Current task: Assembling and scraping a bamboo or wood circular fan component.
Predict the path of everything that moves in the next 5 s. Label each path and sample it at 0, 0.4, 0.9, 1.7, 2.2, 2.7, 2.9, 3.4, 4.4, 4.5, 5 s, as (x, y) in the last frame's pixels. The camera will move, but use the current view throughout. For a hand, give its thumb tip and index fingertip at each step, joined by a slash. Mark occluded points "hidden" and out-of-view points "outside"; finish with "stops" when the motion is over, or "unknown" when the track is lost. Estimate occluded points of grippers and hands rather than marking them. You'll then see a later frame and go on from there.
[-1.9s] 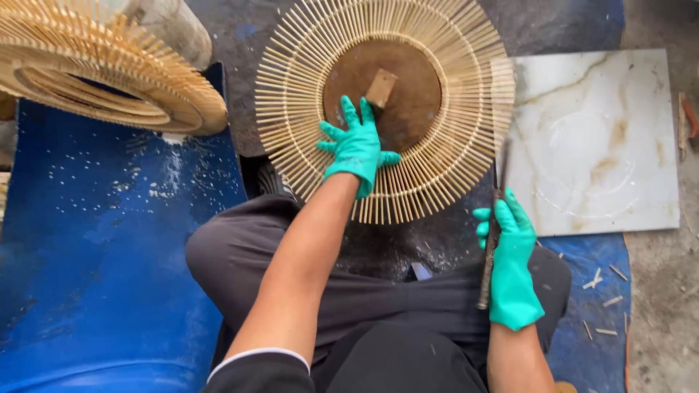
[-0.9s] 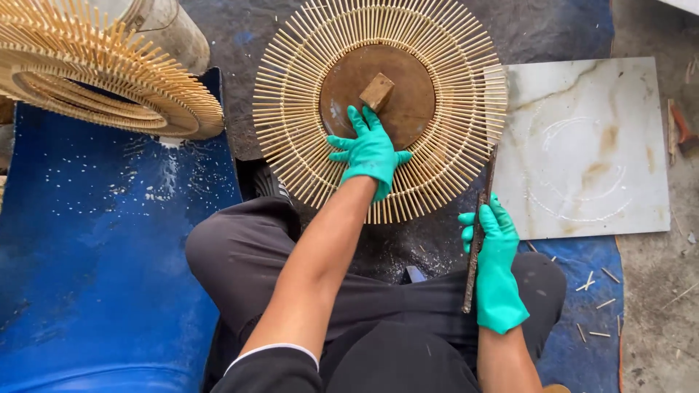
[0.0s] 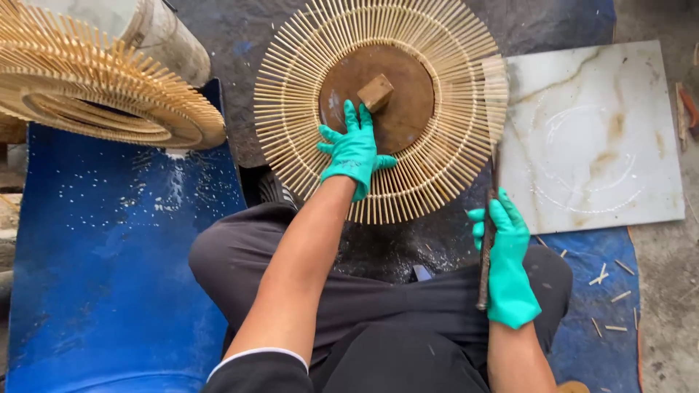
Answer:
bamboo spoked ring: (378, 99) (382, 98) (381, 106) (380, 99) (388, 103) (389, 104) (386, 104) (388, 100) (393, 103) (393, 103) (394, 108)
long dark metal blade: (489, 227) (490, 226) (491, 228) (481, 224) (495, 225) (488, 225) (490, 225) (486, 221) (500, 223) (496, 217) (503, 228)
round wooden turntable with block handle: (377, 98) (380, 97) (380, 105) (379, 97) (386, 102) (388, 103) (385, 103) (387, 99) (392, 101) stops

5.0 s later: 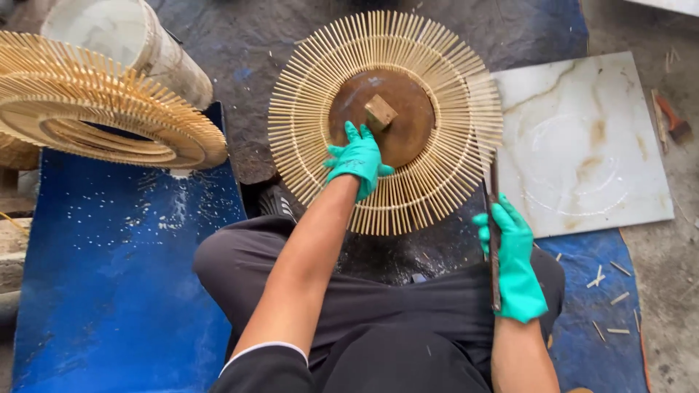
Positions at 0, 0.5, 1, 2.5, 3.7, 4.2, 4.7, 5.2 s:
left hand: (391, 172)/(362, 122) (393, 175)/(360, 121) (387, 180)/(366, 122) (396, 186)/(362, 131) (392, 182)/(358, 135) (385, 185)/(359, 130) (392, 182)/(352, 134) (382, 187)/(356, 131)

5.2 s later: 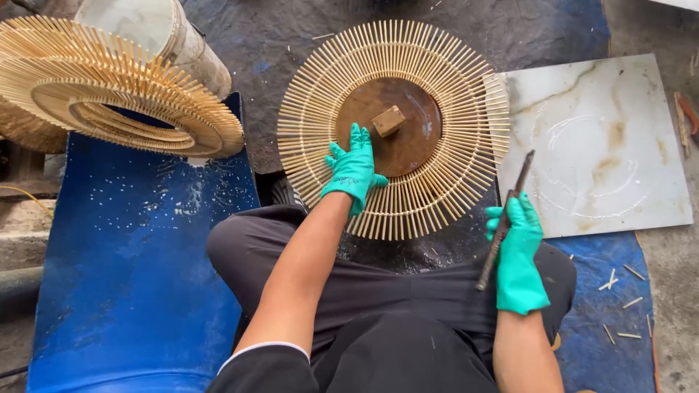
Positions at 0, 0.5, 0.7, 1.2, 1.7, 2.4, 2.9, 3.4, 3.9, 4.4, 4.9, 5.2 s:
bamboo spoked ring: (389, 127) (384, 123) (386, 124) (380, 122) (384, 126) (382, 128) (385, 127) (377, 124) (378, 125) (378, 121) stops
long dark metal blade: (506, 221) (497, 220) (503, 218) (495, 219) (503, 223) (504, 226) (499, 219) (494, 218) (497, 224) (490, 220) stops
round wooden turntable with block handle: (389, 127) (384, 123) (386, 122) (380, 122) (384, 124) (382, 127) (384, 126) (377, 121) stops
left hand: (388, 184)/(363, 128) (393, 182)/(359, 130) (389, 183)/(361, 127) (395, 180)/(356, 130) (386, 182)/(358, 127) (387, 185)/(355, 128) (380, 186)/(359, 126) (384, 182)/(352, 125) (391, 177)/(354, 130) (389, 171)/(356, 131) (369, 164)/(355, 125) (385, 165)/(354, 130)
right hand: (506, 201)/(508, 189) (505, 201)/(504, 190) (506, 199)/(504, 188) (502, 197)/(500, 186) (505, 199)/(504, 187) (507, 200)/(505, 190) (500, 199)/(501, 186) (500, 198)/(500, 185) (500, 198)/(499, 186) (491, 199)/(492, 187) stops

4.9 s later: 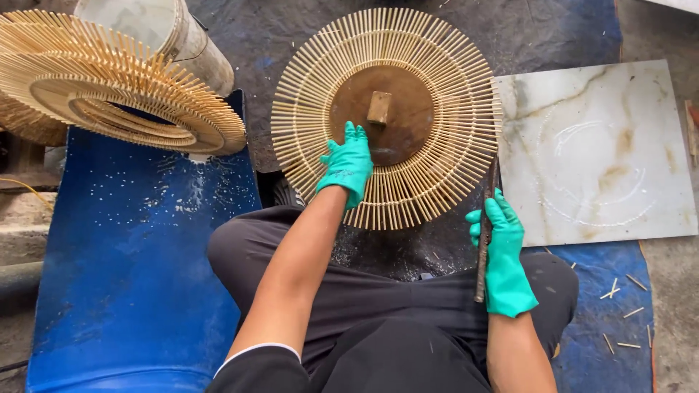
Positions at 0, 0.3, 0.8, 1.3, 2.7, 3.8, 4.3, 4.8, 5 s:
bamboo spoked ring: (382, 117) (384, 119) (388, 114) (378, 115) (418, 83) (570, 150) stops
long dark metal blade: (487, 226) (490, 222) (484, 219) (494, 154) (413, 159) (589, 176) (618, 240) (551, 276) (492, 279)
left hand: (373, 165)/(361, 125) (389, 166)/(359, 130) (375, 170)/(361, 141) (308, 175)/(314, 170) (317, 168)/(322, 156) unknown
right hand: (492, 203)/(496, 190) (492, 201)/(495, 188) (494, 201)/(495, 189) (476, 152)/(475, 137) (406, 173)/(404, 146) (577, 181)/(582, 180) (640, 213)/(598, 212) (578, 257)/(549, 225) (506, 243)/(482, 224)

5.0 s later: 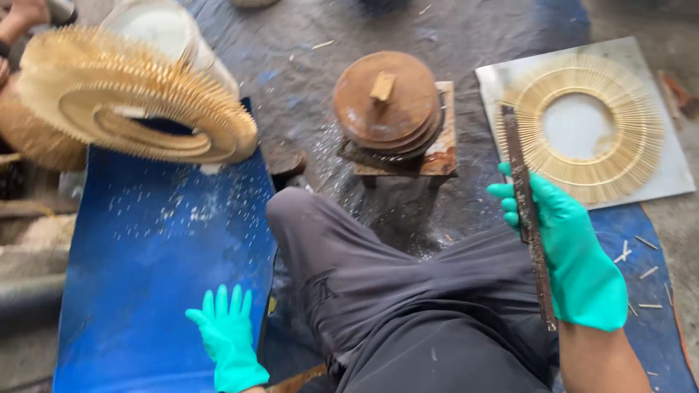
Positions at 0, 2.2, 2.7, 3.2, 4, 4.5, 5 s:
bamboo spoked ring with hanging loop: (151, 126) (174, 229) (144, 297) (143, 128) (412, 129) (398, 130) (394, 132)
long dark metal blade: (528, 216) hidden hidden (515, 183) (534, 173) (510, 171) (510, 160)
left hand: (188, 312)/(210, 290) (172, 264)/(171, 260) (118, 379)/(104, 374) (68, 329)/(54, 310) (386, 218)/(402, 195) (366, 151)/(328, 136) (335, 150)/(336, 152)

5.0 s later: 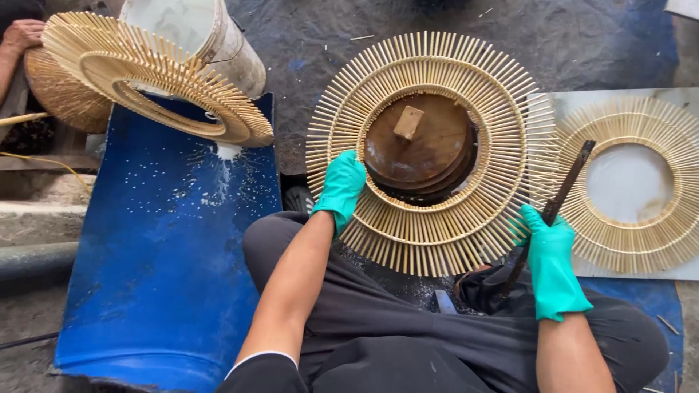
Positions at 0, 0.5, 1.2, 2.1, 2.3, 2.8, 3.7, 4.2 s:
bamboo spoked ring with hanging loop: (424, 148) (425, 143) (421, 137) (435, 143) (435, 139) (436, 133) (435, 129) (439, 140)
long dark metal blade: (548, 215) (544, 207) (544, 192) (549, 208) (541, 206) (579, 233) (539, 226) hidden
round wooden turntable with block handle: (416, 138) (416, 138) (416, 138) (416, 138) (433, 139) (432, 132) (434, 128) (440, 138)
left hand: (356, 161)/(356, 162) (362, 160)/(362, 150) (358, 156)/(357, 148) (477, 147)/(472, 93) (469, 154)/(470, 98) (433, 180)/(409, 122) (456, 177)/(442, 142) (475, 183)/(494, 140)
right hand: (527, 207)/(527, 209) (523, 200)/(525, 201) (522, 186)/(524, 188) (531, 201)/(533, 208) (530, 204)/(530, 214) (591, 215)/(602, 195) (541, 210)/(562, 195) (514, 208)/(537, 199)

